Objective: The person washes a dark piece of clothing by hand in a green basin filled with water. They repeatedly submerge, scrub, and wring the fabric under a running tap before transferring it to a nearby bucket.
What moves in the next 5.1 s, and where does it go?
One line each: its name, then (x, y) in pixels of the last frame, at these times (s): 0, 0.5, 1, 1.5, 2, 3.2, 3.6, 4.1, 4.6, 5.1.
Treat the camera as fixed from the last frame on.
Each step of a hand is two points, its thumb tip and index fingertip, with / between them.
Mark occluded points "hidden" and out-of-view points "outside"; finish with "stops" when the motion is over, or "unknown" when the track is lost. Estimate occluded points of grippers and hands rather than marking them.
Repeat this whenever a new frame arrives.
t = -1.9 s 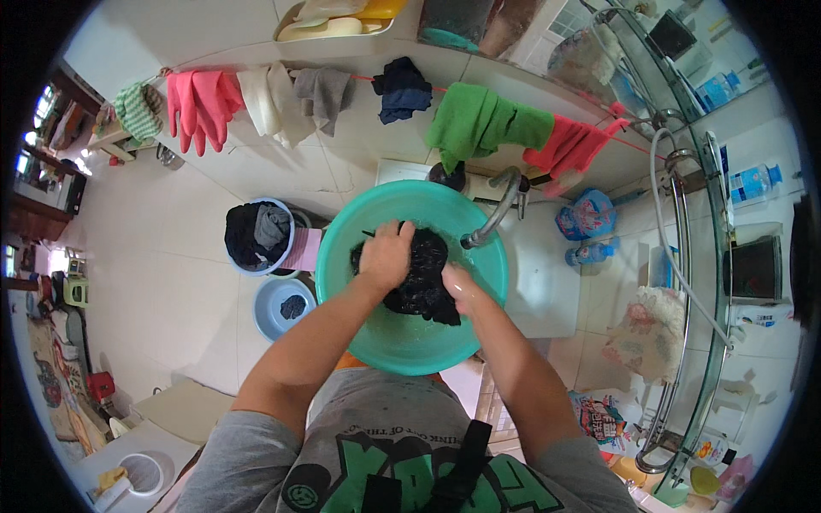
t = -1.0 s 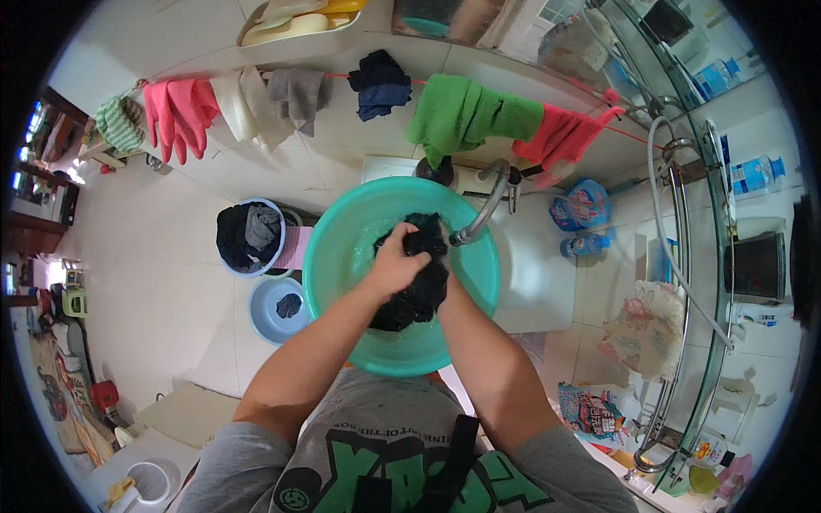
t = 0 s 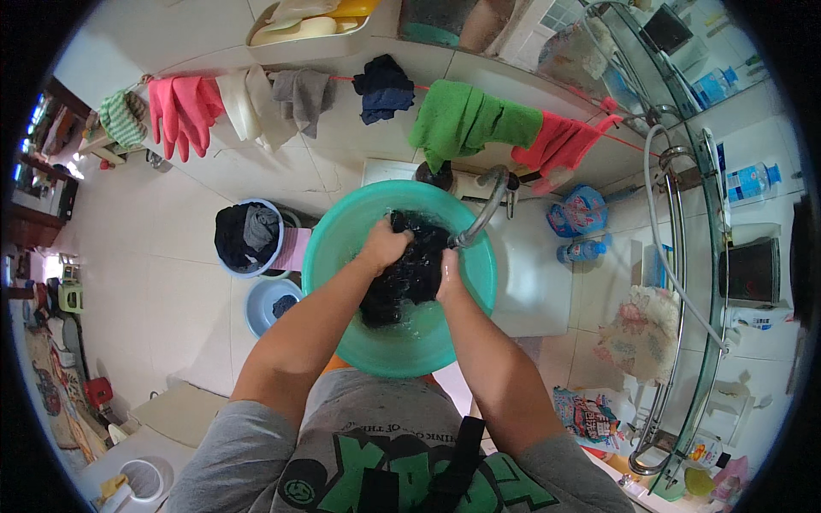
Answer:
black garment: (407, 267) (416, 270) (407, 262) (433, 274) (401, 269) (415, 274) (426, 283) (404, 269) (429, 276) (411, 263)
left hand: (421, 236)/(414, 220) (406, 267)/(404, 229) (407, 253)/(410, 216) (421, 262)/(422, 231) (384, 245)/(394, 231) (394, 272)/(407, 249) (435, 285)/(451, 256) (398, 295)/(428, 254) (433, 265)/(434, 234) (386, 273)/(412, 229)
right hand: (439, 240)/(428, 238) (441, 283)/(443, 268) (425, 264)/(435, 245) (435, 249)/(421, 253) (442, 290)/(451, 259) (458, 288)/(460, 257) (427, 287)/(434, 261) (435, 309)/(443, 261) (460, 227)/(433, 226) (443, 282)/(457, 262)

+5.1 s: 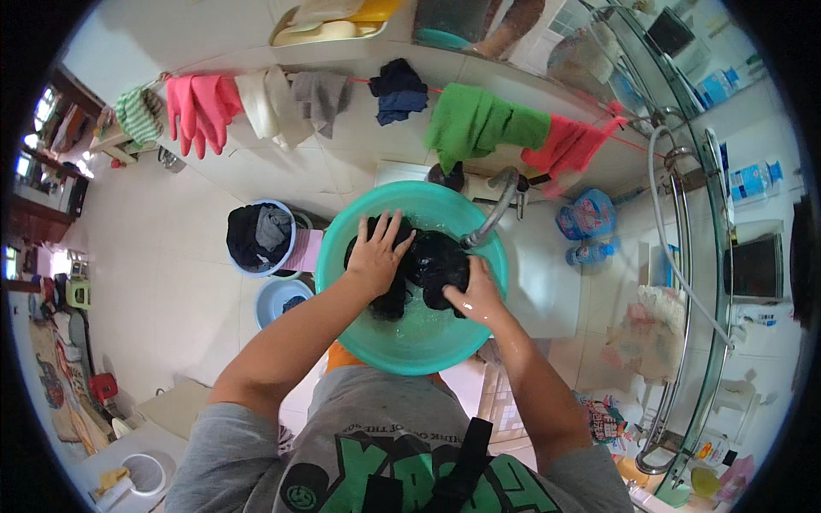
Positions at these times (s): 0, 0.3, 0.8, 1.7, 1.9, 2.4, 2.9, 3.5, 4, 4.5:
black garment: (414, 264) (411, 274) (418, 269) (412, 272) (424, 270) (413, 274) (418, 258) (416, 273) (400, 277) (445, 254)
left hand: (390, 275)/(414, 231) (407, 281)/(417, 243) (436, 261)/(427, 238) (412, 241)/(404, 225) (448, 260)/(439, 239) (420, 310)/(417, 250) (412, 246)/(404, 224) (367, 279)/(381, 257) (383, 263)/(385, 238) (414, 290)/(421, 243)
right hand: (446, 281)/(459, 262) (421, 279)/(428, 246) (438, 230)/(417, 234) (429, 233)/(424, 231) (425, 239)/(414, 234) (439, 295)/(438, 263) (450, 225)/(424, 226) (456, 278)/(463, 263) (416, 256)/(422, 244) (458, 250)/(454, 195)

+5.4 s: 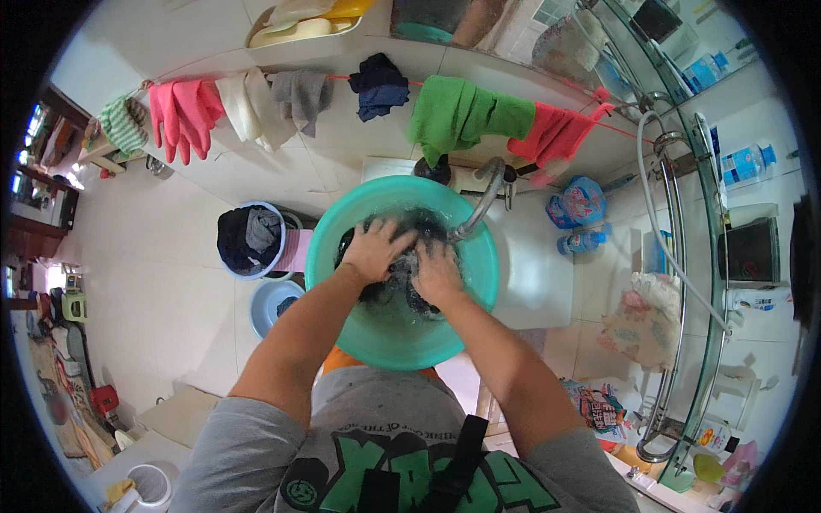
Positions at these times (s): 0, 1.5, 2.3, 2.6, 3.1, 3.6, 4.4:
black garment: (399, 259) (420, 257) (399, 268) (423, 260) (413, 272) (400, 272) (398, 264)
left hand: (389, 272)/(409, 230) (414, 253)/(397, 228) (399, 260)/(399, 222) (421, 259)/(401, 231) (368, 246)/(367, 210) (403, 249)/(397, 222) (382, 298)/(404, 259)
right hand: (415, 272)/(418, 237) (424, 230)/(401, 231) (416, 267)/(417, 234) (423, 223)/(404, 220) (457, 268)/(463, 255) (422, 244)/(424, 241) (432, 305)/(422, 260)

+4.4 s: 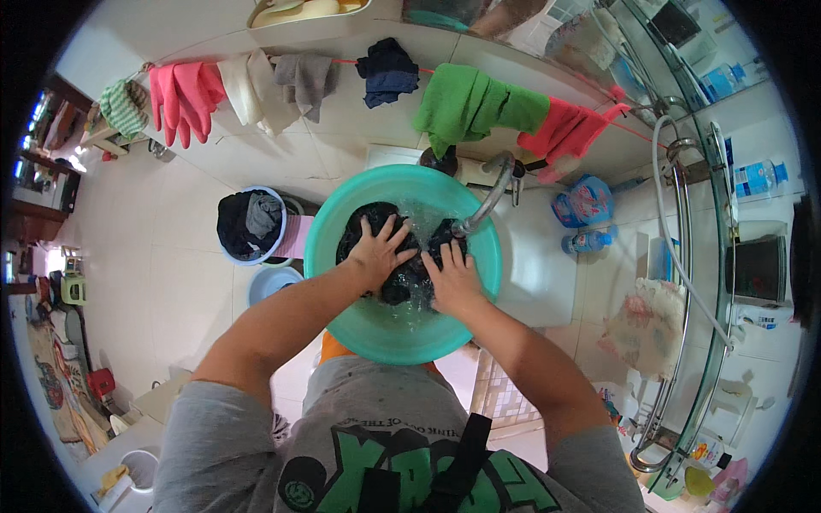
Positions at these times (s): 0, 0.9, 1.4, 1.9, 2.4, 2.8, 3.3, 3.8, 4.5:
black garment: (402, 254) (438, 223) (448, 203) (404, 206) (275, 282) (278, 296) stops
left hand: (385, 288)/(409, 249) (402, 212)/(384, 194) (401, 199)/(377, 180) (304, 243)/(308, 201) (199, 302)/(208, 300) (247, 343)/(253, 348) (267, 303)/(268, 305) (279, 220)/(279, 222) (268, 222)/(259, 222)
right hand: (435, 299)/(427, 252) (432, 216)/(417, 208) (431, 199)/(412, 188) (354, 192)/(336, 200) (220, 272)/(237, 283) (239, 266)/(249, 270) (423, 257)/(428, 254) (439, 304)/(445, 288) (431, 307)/(442, 292)

